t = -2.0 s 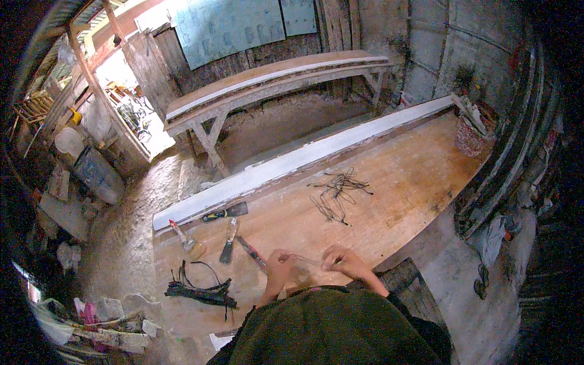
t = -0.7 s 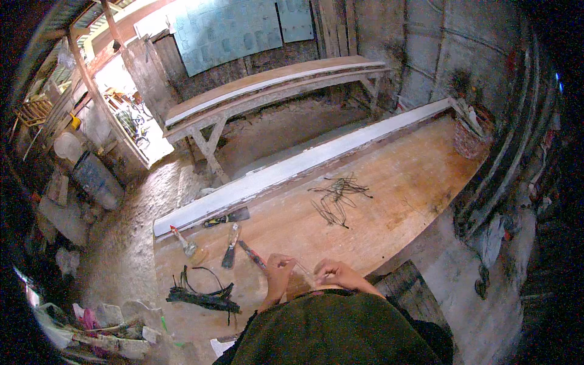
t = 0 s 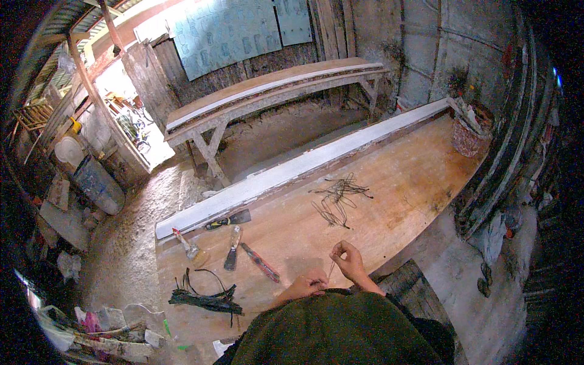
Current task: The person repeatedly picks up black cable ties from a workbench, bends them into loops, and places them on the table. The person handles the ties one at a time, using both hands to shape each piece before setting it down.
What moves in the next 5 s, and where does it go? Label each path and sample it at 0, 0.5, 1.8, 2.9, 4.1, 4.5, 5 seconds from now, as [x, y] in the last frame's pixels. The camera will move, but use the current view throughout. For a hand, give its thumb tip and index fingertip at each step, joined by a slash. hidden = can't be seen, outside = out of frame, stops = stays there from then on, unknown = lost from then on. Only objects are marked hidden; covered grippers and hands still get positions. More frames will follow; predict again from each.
thin black tie: [330, 272] [311, 269] [330, 263] [330, 221] hidden hidden hidden
flat black tie strip: [186, 279] [186, 279] [186, 279] [186, 279] [219, 287] [244, 287] [281, 275]
left hand: [325, 283]/[324, 281] [298, 262]/[294, 262] [304, 272]/[305, 271] [257, 311]/[260, 309] [200, 320]/[209, 317] [238, 302]/[239, 297] [282, 286]/[283, 284]
right hand: [330, 257]/[332, 254] [327, 275]/[325, 274] [333, 262]/[336, 260] [334, 231]/[339, 223] [221, 292]/[222, 290] [245, 301]/[248, 300] [287, 291]/[289, 291]

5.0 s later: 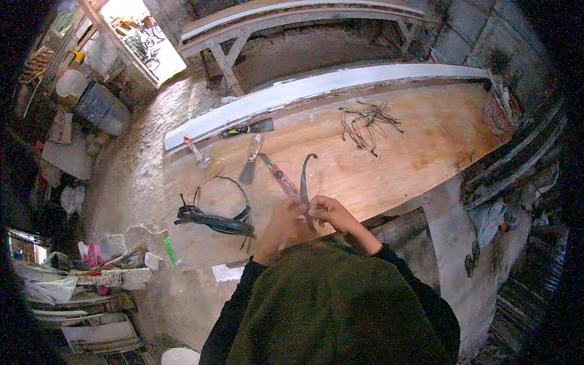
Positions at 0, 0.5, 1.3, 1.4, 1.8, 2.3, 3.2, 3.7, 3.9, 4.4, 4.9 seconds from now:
flat black tie strip: [304, 193] [324, 185] [319, 171] [319, 172] [317, 177] [316, 182] [314, 187] [315, 188] [315, 187] [325, 186] [318, 183]
left hand: [304, 206]/[304, 204] [330, 200]/[325, 191] [318, 189]/[312, 176] [320, 188]/[315, 179] [320, 189]/[320, 191] [314, 191]/[314, 192] [313, 196]/[317, 191] [316, 194]/[320, 191] [317, 194]/[319, 188] [306, 190]/[311, 186] [321, 187]/[323, 185]
right hand: [310, 213]/[312, 213] [333, 195]/[334, 195] [323, 189]/[323, 184] [325, 192]/[325, 185] [324, 195]/[326, 194] [324, 189]/[327, 192] [320, 191]/[321, 191] [321, 196]/[323, 195] [322, 197]/[325, 196] [332, 189]/[333, 190] [325, 189]/[329, 189]

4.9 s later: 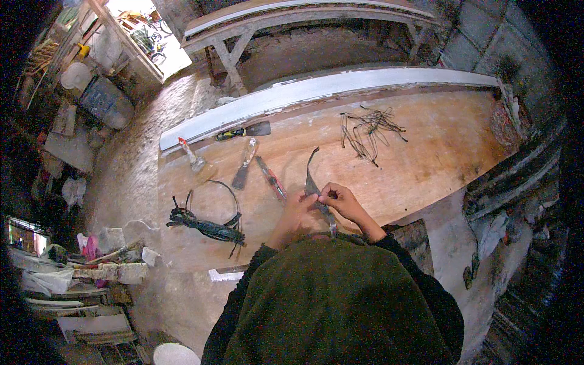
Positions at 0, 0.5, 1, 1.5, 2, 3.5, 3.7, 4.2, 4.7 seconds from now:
flat black tie strip: [314, 193] [318, 191] [316, 190] [315, 187] [294, 188] [288, 173] [251, 172] [170, 187] [250, 177]
narrow black tie strip: hidden hidden hidden hidden [319, 197] [325, 199] [331, 204] [399, 175] [329, 176]
left hand: [316, 197]/[318, 195] [315, 194]/[316, 195] [316, 197]/[315, 198] [317, 198]/[316, 198] [280, 199]/[280, 194] [282, 174]/[290, 174] [241, 169]/[248, 166] [172, 188]/[174, 183] [259, 185]/[256, 172]
right hand: [320, 201]/[325, 200] [323, 197]/[326, 198] [323, 197]/[325, 197] [323, 199]/[325, 196] [335, 192]/[338, 189] [330, 205]/[333, 199] [339, 212]/[342, 204] [398, 181]/[400, 178] [331, 180]/[329, 170]

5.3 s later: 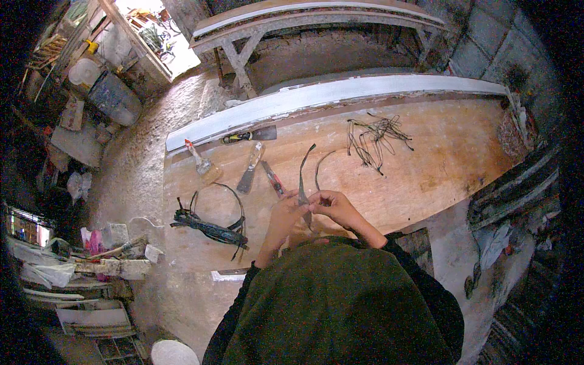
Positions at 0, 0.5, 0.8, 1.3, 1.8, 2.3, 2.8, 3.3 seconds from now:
flat black tie strip: [303, 198] [308, 199] [311, 197] [320, 197] [319, 199] [304, 199] [313, 200] [309, 199]
right hand: [311, 209]/[309, 205] [313, 209]/[315, 207] [314, 205]/[317, 204] [320, 207]/[322, 206] [322, 204]/[323, 203] [318, 206]/[319, 206] [316, 210]/[318, 208] [315, 214]/[315, 207]

